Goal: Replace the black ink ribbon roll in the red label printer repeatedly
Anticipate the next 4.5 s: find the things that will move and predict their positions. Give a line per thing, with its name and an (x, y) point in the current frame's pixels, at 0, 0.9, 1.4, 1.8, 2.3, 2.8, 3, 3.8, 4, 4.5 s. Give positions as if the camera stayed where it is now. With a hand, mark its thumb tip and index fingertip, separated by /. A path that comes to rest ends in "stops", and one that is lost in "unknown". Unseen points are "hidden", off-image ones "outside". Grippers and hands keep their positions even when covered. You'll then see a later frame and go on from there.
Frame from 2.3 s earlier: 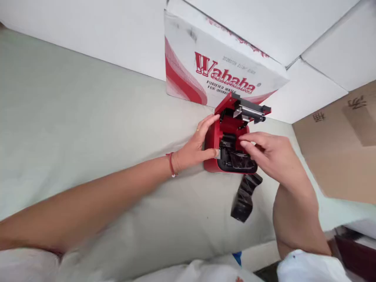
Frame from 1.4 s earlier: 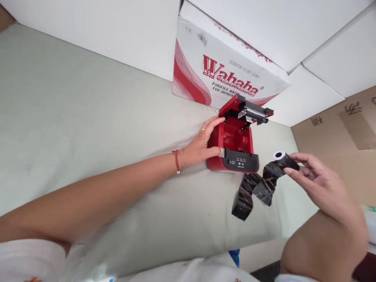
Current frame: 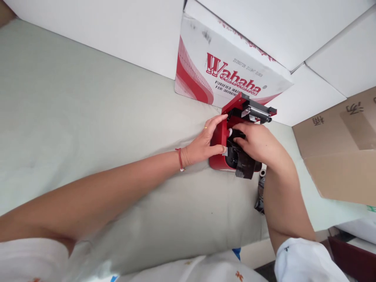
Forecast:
black ink ribbon roll: (261, 186) (261, 186) (261, 186) (261, 186) (261, 186) (261, 186) (261, 186) (261, 186) (261, 186) (266, 180)
black ink ribbon roll: (237, 139) (248, 156) (248, 156) (248, 156) (248, 156) (248, 156) (248, 156) (297, 158) (261, 182) (237, 186)
left hand: (224, 150)/(230, 116) (228, 152)/(222, 107) (226, 146)/(236, 133) (227, 147)/(233, 138) (227, 150)/(226, 110) (227, 150)/(226, 112) (227, 150)/(226, 113) (226, 149)/(228, 116) stops
right hand: (237, 137)/(229, 133) (268, 117)/(263, 102) (260, 144)/(245, 145) (265, 143)/(245, 145) (269, 174)/(244, 173) (261, 155)/(245, 152) (249, 133)/(238, 134) (287, 163)/(284, 153) (262, 176)/(258, 171) (269, 178)/(265, 172)

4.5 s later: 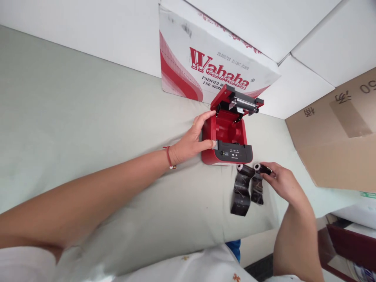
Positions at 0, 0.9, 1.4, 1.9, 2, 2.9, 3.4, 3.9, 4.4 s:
black ink ribbon roll: (261, 173) (227, 130) (232, 151) stops
left hand: (217, 145)/(217, 112) (216, 146)/(218, 112) (216, 145)/(218, 113) (225, 169)/(240, 163) (226, 168)/(238, 161) (230, 166)/(239, 165) (216, 148)/(228, 129) (219, 144)/(221, 117) (219, 146)/(218, 108)
right hand: (263, 171)/(259, 166) (230, 130)/(222, 125) (234, 162)/(223, 149) (240, 181)/(233, 166) (250, 166)/(244, 152) (242, 145)/(235, 136) (239, 150)/(233, 140) (242, 152)/(234, 140) (238, 163)/(232, 152)

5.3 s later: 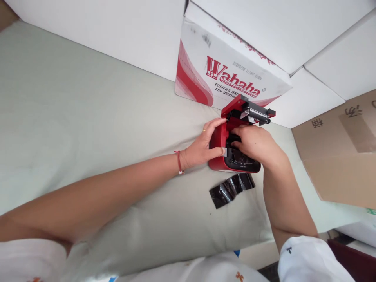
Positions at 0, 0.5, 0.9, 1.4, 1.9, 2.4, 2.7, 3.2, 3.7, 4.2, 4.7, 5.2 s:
black ink ribbon roll: (235, 141) (280, 164) (264, 189) (259, 197) stops
black ink ribbon roll: (235, 187) (235, 187) (235, 187) (246, 184) (247, 183) (264, 158) (240, 137) (234, 141) (243, 159) stops
left hand: (224, 152)/(228, 120) (225, 151)/(227, 121) (225, 150)/(227, 121) (223, 150)/(228, 121) (224, 150)/(228, 121) (224, 151)/(228, 121) (224, 150)/(228, 121) (224, 151)/(229, 121) (224, 151)/(230, 127) (236, 179)/(244, 178) (233, 178)/(243, 180) (221, 145)/(238, 134)
right hand: (235, 142)/(232, 137) (281, 168)/(280, 160) (260, 177)/(256, 174) (248, 178)/(243, 172) (246, 176)/(242, 167) (267, 159)/(260, 147) (243, 138)/(236, 131) (235, 137)/(231, 125) (248, 182)/(240, 167) (281, 128)/(283, 107) (258, 147)/(249, 140) (252, 161)/(245, 147)

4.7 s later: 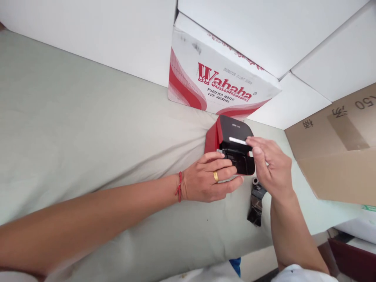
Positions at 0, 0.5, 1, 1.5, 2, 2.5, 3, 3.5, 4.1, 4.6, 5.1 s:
black ink ribbon roll: (257, 196) (257, 196) (257, 196) (257, 196) (257, 196) (257, 196) (257, 196) (264, 190) (257, 170) (232, 142) (230, 144)
black ink ribbon roll: (236, 161) (236, 161) (236, 161) (236, 161) (236, 161) (233, 142) (254, 169) (236, 192) stops
left hand: (229, 182)/(239, 183) (216, 149)/(232, 138) (219, 155)/(220, 116) (219, 158)/(217, 118) (218, 156)/(218, 123) stops
right hand: (252, 150)/(243, 143) (247, 164)/(240, 150) (245, 178)/(241, 162) (240, 182)/(232, 170) (239, 144)/(232, 145) (232, 146)/(229, 140) (249, 162)/(247, 161) (259, 188)/(255, 178) (257, 167)/(248, 152) (234, 144)/(224, 133) (233, 140)/(227, 132)

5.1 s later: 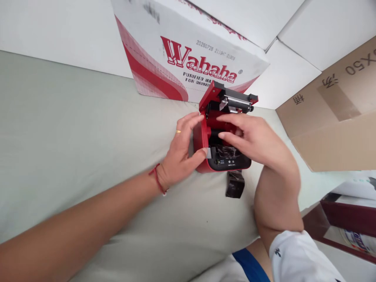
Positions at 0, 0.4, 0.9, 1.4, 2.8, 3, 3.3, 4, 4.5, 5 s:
black ink ribbon roll: (219, 139) (219, 139) (219, 139) (219, 139) (219, 135) (218, 136) (219, 135) (261, 160) (259, 169) (257, 182)
black ink ribbon roll: (235, 184) (235, 184) (235, 184) (235, 184) (235, 184) (235, 184) (235, 184) (235, 184) (253, 176) (228, 131)
right hand: (223, 132)/(215, 122) (249, 103)/(244, 89) (253, 137)/(234, 144) (249, 138)/(231, 145) (224, 135)/(215, 128) (224, 137)/(214, 130) (222, 137)/(214, 129) (266, 159)/(262, 154) (258, 172)/(245, 169) (238, 136)/(224, 123)

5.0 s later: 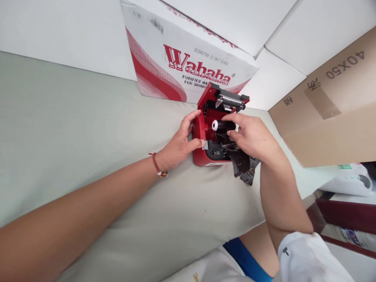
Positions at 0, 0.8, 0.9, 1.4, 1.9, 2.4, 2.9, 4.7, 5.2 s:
black ink ribbon roll: (223, 128) (213, 131) (213, 131) (213, 131) (213, 131) (213, 131) (213, 131) (216, 133) (217, 131)
left hand: (206, 143)/(202, 111) (206, 142)/(202, 111) (206, 141)/(202, 111) (213, 164)/(226, 158) (212, 161)/(221, 162) (211, 161)/(223, 159) (201, 140)/(215, 124) unknown
right hand: (232, 132)/(219, 120) (230, 150)/(219, 145) (229, 165)/(219, 154) (223, 172)/(216, 156) (241, 102)/(234, 91) (237, 144)/(227, 134) (238, 147)/(226, 136) (220, 134)/(215, 129) (221, 134)/(215, 124)

